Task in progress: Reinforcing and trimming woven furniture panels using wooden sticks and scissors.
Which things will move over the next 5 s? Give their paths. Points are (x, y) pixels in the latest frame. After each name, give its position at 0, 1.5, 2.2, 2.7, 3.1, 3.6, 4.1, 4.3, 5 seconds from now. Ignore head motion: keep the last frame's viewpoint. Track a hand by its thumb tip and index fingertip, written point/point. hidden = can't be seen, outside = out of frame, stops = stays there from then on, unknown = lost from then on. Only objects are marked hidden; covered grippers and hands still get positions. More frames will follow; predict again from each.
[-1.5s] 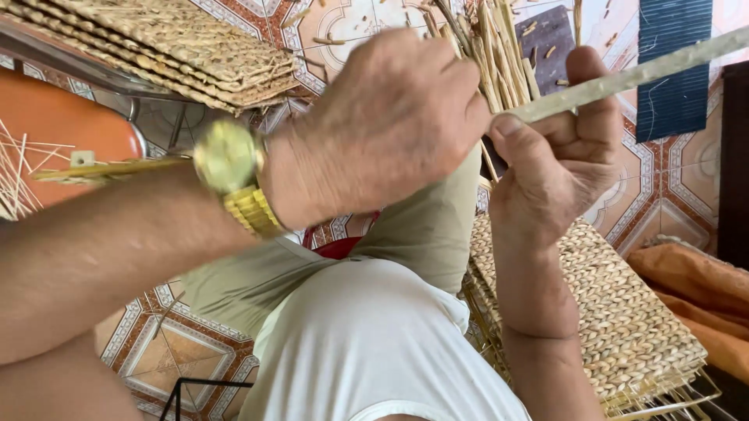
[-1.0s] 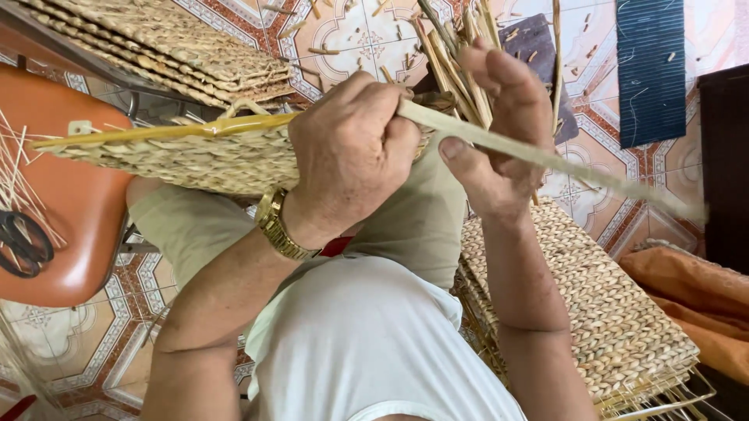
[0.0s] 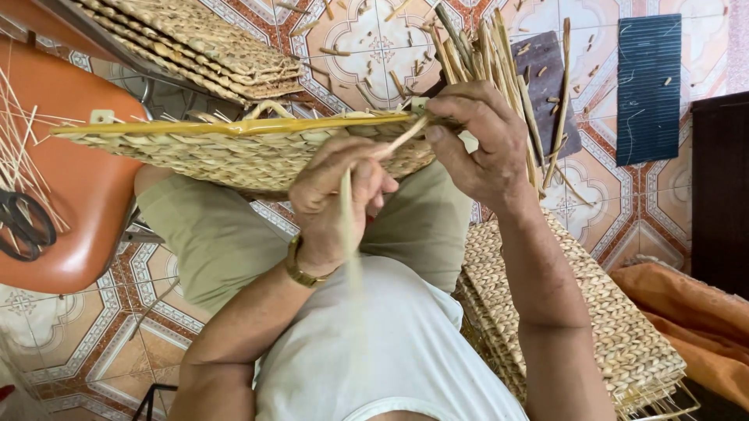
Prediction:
woven panel with yellow frame: (252, 152) (268, 137) (305, 147) (276, 151) (261, 147) (329, 158) (302, 149) (296, 151) (256, 152)
flat pale reed strip: (348, 199) (353, 243) (295, 103) (338, 155) (323, 135) (373, 73) (384, 39) (390, 38) (362, 117)
left hand: (370, 167)/(378, 147) (351, 195)/(352, 185) (234, 111)/(230, 117) (290, 213)/(272, 198) (262, 170)/(251, 178) (359, 51)/(356, 48) (364, 5)/(354, 15) (374, 17)/(368, 18) (402, 136)/(390, 127)
right hand: (432, 119)/(434, 106) (411, 91)/(423, 88) (406, 93)/(422, 85) (403, 95)/(421, 93) (404, 114)/(413, 87) (399, 91)/(425, 85) (403, 78)/(425, 90) (406, 82)/(425, 90) (416, 91)/(415, 84)

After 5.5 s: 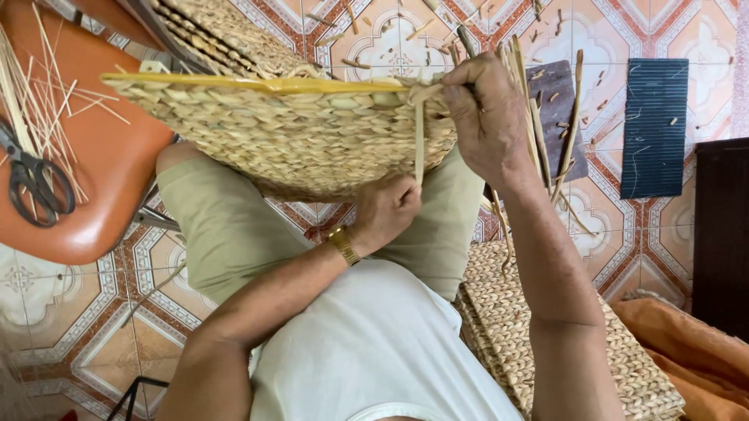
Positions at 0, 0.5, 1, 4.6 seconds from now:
woven panel with yellow frame: (293, 131) (292, 127) (289, 125) (258, 124)
flat pale reed strip: (420, 140) (419, 151) (421, 138) (467, 46)
left hand: (414, 174)/(408, 185) (425, 141)/(432, 145) (420, 159)/(425, 156) unknown
right hand: (447, 82)/(452, 82) (458, 80)/(458, 82) (449, 95)/(453, 89) (439, 97)/(448, 82)

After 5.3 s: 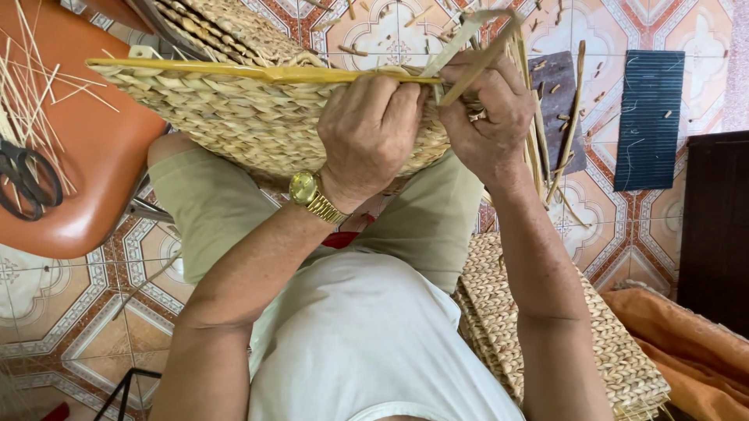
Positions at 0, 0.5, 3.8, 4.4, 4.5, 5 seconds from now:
woven panel with yellow frame: (281, 123) (293, 126) (321, 130) (269, 110) (255, 116) (299, 125)
flat pale reed strip: (491, 29) (432, 87) (455, 23) (464, 23) (455, 18) (414, 157)
left hand: (426, 95)/(410, 85) (409, 160)/(401, 158) (449, 2)/(427, 9) (421, 62)/(422, 23) (394, 88)/(408, 59) (394, 246)/(391, 244)
right hand: (444, 88)/(449, 72) (445, 92)/(453, 76) (438, 85)/(442, 86) (446, 85)/(443, 92) (447, 81)/(442, 93) (442, 72)/(448, 88)

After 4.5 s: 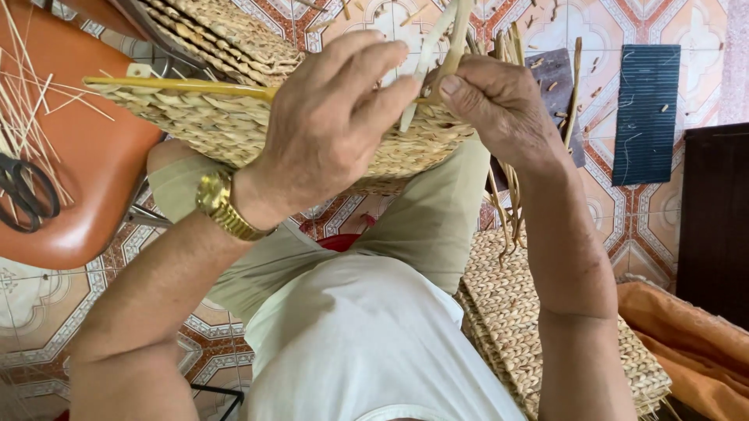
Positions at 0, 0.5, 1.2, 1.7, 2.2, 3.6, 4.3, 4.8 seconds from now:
woven panel with yellow frame: (252, 123) (296, 131) (289, 140) (314, 143) (316, 147) (264, 136) (282, 144) (315, 153)
flat pale reed strip: (451, 23) (412, 161) (410, 186) (439, 38) (447, 41) (426, 41) (376, 149) (417, 52)
left hand: (390, 95)/(404, 65) (393, 251)/(389, 249) (407, 309)/(392, 297) (420, 56)/(440, 39) (416, 17)/(406, 21) (388, 117)/(404, 98) (337, 217)/(332, 222) (429, 52)/(420, 49)
right hand: (443, 86)/(439, 97) (438, 77)/(445, 92) (427, 100)/(425, 94) (428, 101)/(437, 101) (425, 101)/(435, 100) (422, 85)/(435, 95) (423, 103)/(426, 103) (426, 103)/(433, 106)

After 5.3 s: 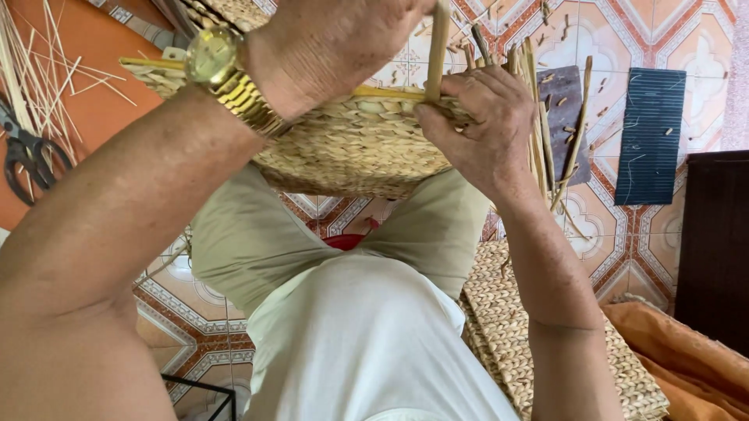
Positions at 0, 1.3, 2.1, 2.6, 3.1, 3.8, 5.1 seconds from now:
woven panel with yellow frame: (334, 140) (251, 121) (293, 134) (270, 128) (328, 142) (337, 156) (340, 155)
flat pale reed strip: (438, 44) (432, 53) (393, 137) (408, 107) (425, 75) (445, 62) (439, 54)
left hand: (407, 9)/(409, 11) (390, 97)/(397, 68) (370, 204)/(369, 204) (439, 155)/(444, 153) unknown
right hand: (426, 103)/(437, 97) (436, 85)/(449, 106) (433, 100)/(435, 100) (422, 111)/(423, 97) (422, 103)/(431, 96) stops

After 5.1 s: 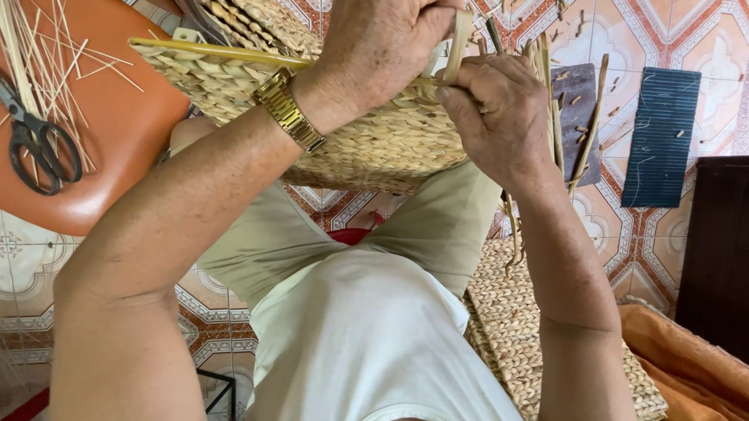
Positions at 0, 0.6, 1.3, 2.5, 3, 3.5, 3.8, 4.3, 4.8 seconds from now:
woven panel with yellow frame: (351, 143) (279, 114) (301, 119) (338, 143) (334, 139) (261, 108) (277, 119) (303, 124) (336, 152)
flat pale reed strip: (459, 41) (441, 47) (397, 119) (445, 52) (440, 51) (418, 58) (418, 60) (402, 124) (422, 60)
left hand: (456, 21)/(454, 25) (406, 101)/(415, 83) (360, 176)/(361, 175) (431, 27)/(425, 35) (429, 35)/(439, 34) (387, 93)/(395, 59) (398, 114)/(400, 108) (390, 180)/(389, 183) (421, 17)/(431, 8)
right hand: (442, 88)/(448, 89) (442, 73)/(450, 83) (438, 95)/(445, 91) (421, 92)/(440, 106) (424, 86)/(437, 97) (430, 82)/(443, 101) (431, 77)/(443, 98) (430, 90)/(431, 94) (414, 105)/(421, 92)

